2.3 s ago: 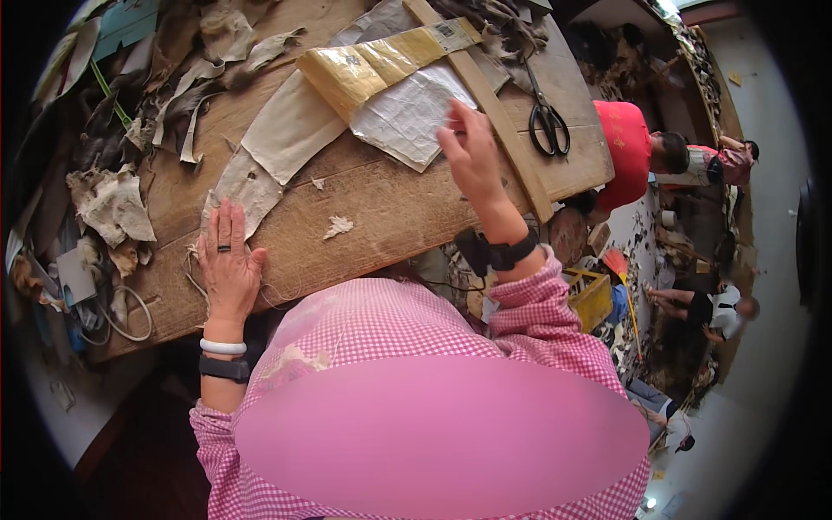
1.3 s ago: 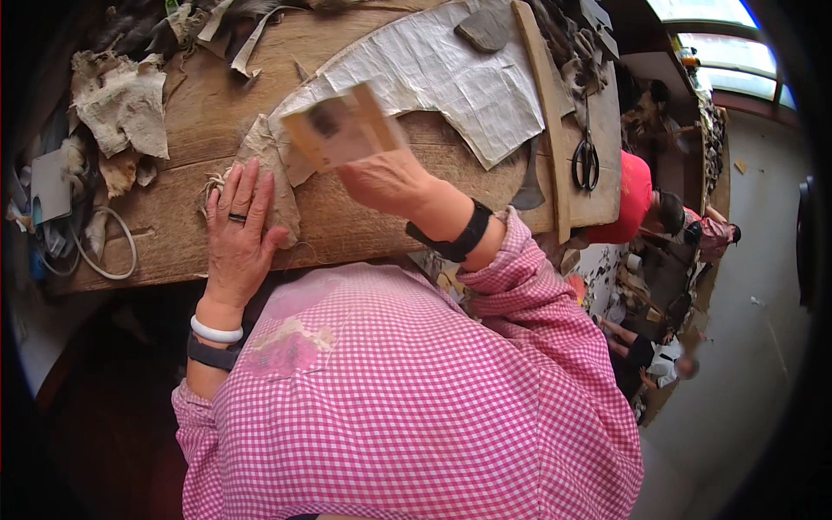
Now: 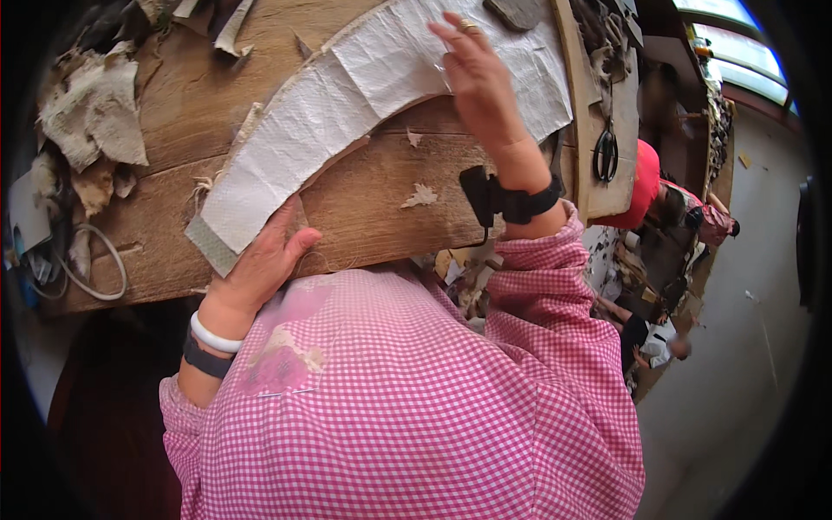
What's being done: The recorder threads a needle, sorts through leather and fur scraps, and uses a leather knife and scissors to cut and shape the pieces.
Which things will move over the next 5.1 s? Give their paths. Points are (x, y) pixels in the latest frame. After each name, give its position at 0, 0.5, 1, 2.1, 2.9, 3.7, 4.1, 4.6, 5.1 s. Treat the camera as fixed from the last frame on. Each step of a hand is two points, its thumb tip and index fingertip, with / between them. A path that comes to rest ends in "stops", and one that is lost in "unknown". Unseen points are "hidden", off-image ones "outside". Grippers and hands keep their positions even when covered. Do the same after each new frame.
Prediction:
curved white pattern template with yellow back: (370, 71) (371, 68) (377, 68) (371, 70) (354, 80) (369, 64) (378, 48) stops
dark metal leather knife with flared blade: (556, 156) (556, 156) (556, 156) (556, 156) (556, 156) (556, 156) (556, 156) (556, 156) (552, 179)
left hand: (318, 239)/(293, 185) (307, 236)/(287, 188) (301, 237)/(281, 191) (301, 244)/(286, 200) (316, 251)/(295, 193) (281, 265)/(259, 234) (300, 224)/(273, 172) (305, 221)/(276, 170) (314, 230)/(276, 176)
right hand: (439, 60)/(430, 29) (463, 68)/(466, 32) (455, 93)/(463, 42) (417, 110)/(409, 59) (312, 189)/(270, 163) (314, 177)/(267, 159) (406, 127)/(392, 88) (540, 149)/(557, 145) (553, 156)/(566, 157)

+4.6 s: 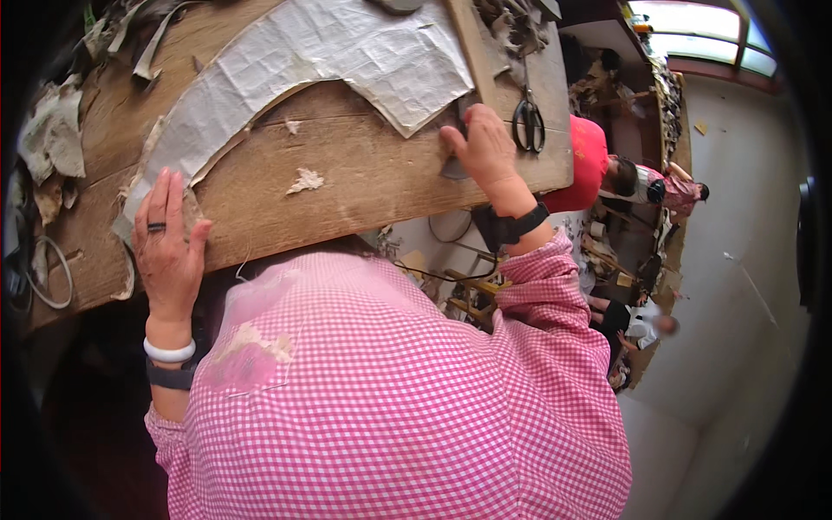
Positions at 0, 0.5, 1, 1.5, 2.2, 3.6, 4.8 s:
dark metal leather knife with flared blade: (458, 149) (469, 155) (479, 14) (155, 158) (154, 197) (142, 243) (141, 277)
small beige leather offcut: hidden hidden hidden hidden (196, 212) hidden (179, 247)
left hand: (205, 218)/(178, 172) (217, 228)/(178, 177) (216, 230)/(180, 184) (219, 237)/(192, 218) (198, 235)/(186, 214) (184, 238)/(180, 234) (175, 254)/(169, 249)
right hand: (447, 126)/(465, 119) (466, 133)/(481, 133) outside (132, 163)/(136, 186) (168, 224)/(163, 228) (166, 242)/(168, 228) (154, 273)/(154, 263)

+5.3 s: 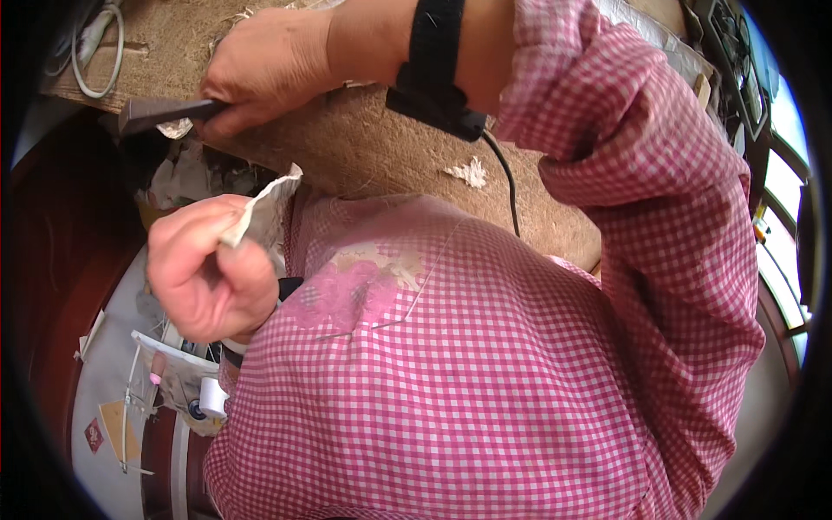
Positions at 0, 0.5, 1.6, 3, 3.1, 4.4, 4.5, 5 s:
dark metal leather knife with flared blade: (179, 113) (272, 38) (364, 61) (382, 15) (385, 16) (392, 41) (369, 50) (324, 41)
left hand: (221, 207)/(208, 193) (141, 193)/(123, 181) outside outside outside outside outside outside
right hand: (210, 143)/(223, 114) outside/(212, 18) (291, 50)/(348, 31) (307, 16)/outside (308, 16)/outside (342, 21)/(386, 22) (314, 34)/(358, 28) (262, 37)/(315, 16)

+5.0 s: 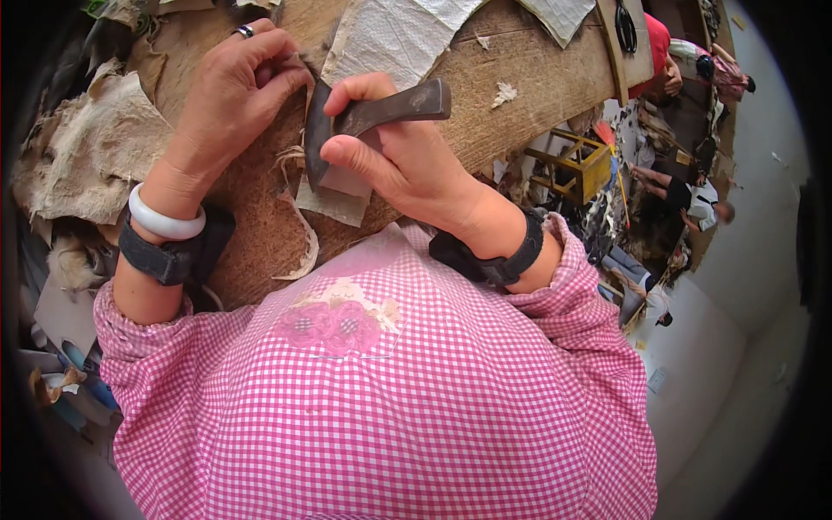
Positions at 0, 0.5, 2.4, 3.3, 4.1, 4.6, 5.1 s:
dark metal leather knife with flared blade: (364, 117) (360, 93) (586, 59) (400, 157) (405, 170) (383, 155) (338, 109)
thin pale leather trimming: hidden (299, 106) hidden (276, 223) stops
left hand: (300, 76)/(287, 65) (294, 113)/(288, 103) (422, 83)/(396, 17) (359, 207)/(353, 191) (352, 194)/(350, 192) (344, 196)/(346, 200) (322, 217)/(324, 222)
right hand: (322, 156)/(333, 111) (322, 133)/(336, 97) (576, 72)/(561, 70) (353, 148)/(340, 146) (355, 166)/(358, 155) (333, 158)/(340, 144) (301, 128)/(305, 111)

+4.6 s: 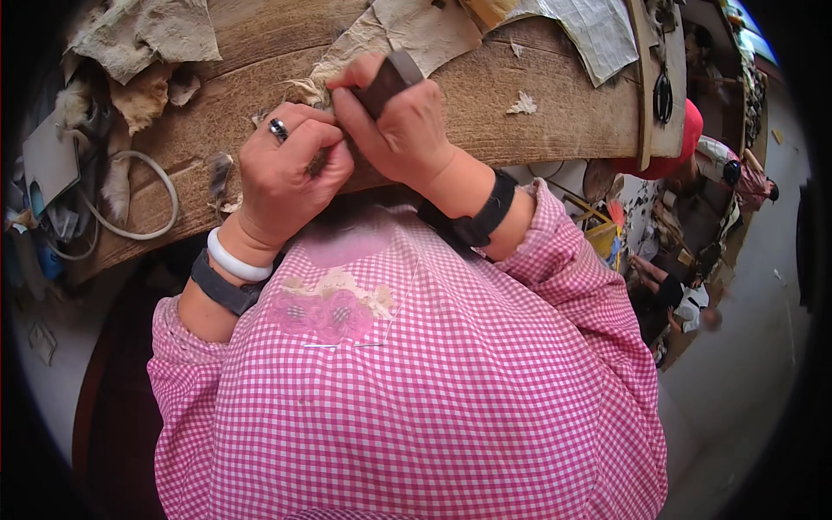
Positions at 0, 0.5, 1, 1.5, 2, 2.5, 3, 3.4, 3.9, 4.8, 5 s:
dark metal leather knife with flared blade: (380, 88) (358, 40) (437, 71) (546, 115) (562, 95) (569, 80) (586, 69) stops
thin pale leather trimming: (256, 121) (256, 121) (256, 121) (281, 214) hidden hidden hidden hidden hidden hidden hidden
small gray fur tuft scrap: hidden hidden hidden hidden hidden hidden hidden outside (384, 141) hidden hidden
left hand: (334, 139)/(333, 139) (302, 140)/(302, 142) (244, 193)/(226, 154) (283, 246)/(288, 236) (296, 224)/(289, 204) (316, 10)/outside outside outside (339, 95)/(378, 76) outside unknown
right hand: (337, 99)/(348, 88) (319, 61)/(329, 51) (387, 47)/(389, 66) (513, 113)/(519, 91) (526, 103)/(535, 80) (520, 93)/(523, 68) (489, 119)/(493, 107) (454, 80)/(458, 69) outside outside outside

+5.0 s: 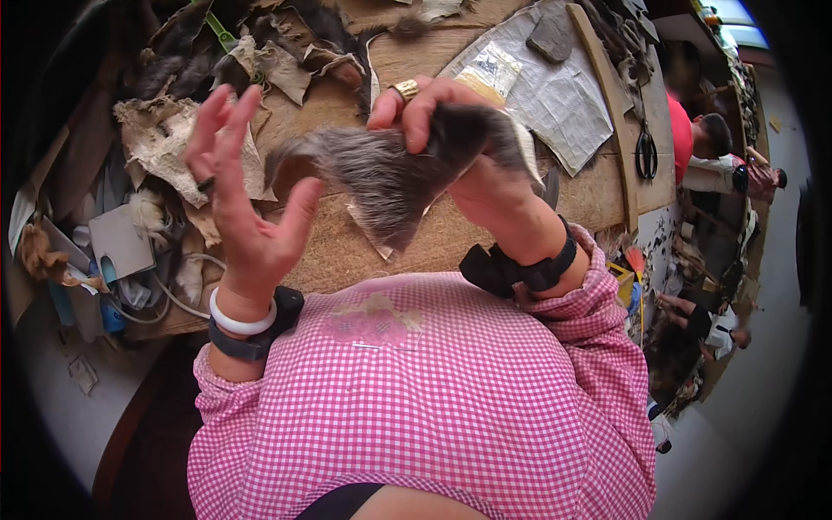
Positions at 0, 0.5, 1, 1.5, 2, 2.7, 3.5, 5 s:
long gray fur strip with cream backing: (403, 169) (341, 147) (412, 188) (555, 85) (548, 87) stops
dark brown fur scrap: (322, 23) (322, 23) (322, 23) (322, 23) (329, 26) outside (365, 7) (365, 7)
large brown fur piece with ragged cream backing: (169, 143) (169, 143) (169, 143) (169, 143) (169, 143) (180, 141) (299, 108) (390, 138)
left hand: (297, 176)/(267, 100) (333, 173)/(342, 189) (353, 212)/(351, 209) (348, 67)/(337, 30) (345, 67)/(330, 36) (252, 150)/(232, 117) (361, 208)/(327, 118) (225, 193)/(164, 164)
right hand: (429, 132)/(411, 135) (372, 185)/(366, 95) (467, 157)/(460, 138) (601, 106)/(609, 95) (524, 101)/(519, 83) (406, 5)/outside (329, 123)/(305, 142) (453, 94)/(422, 118)

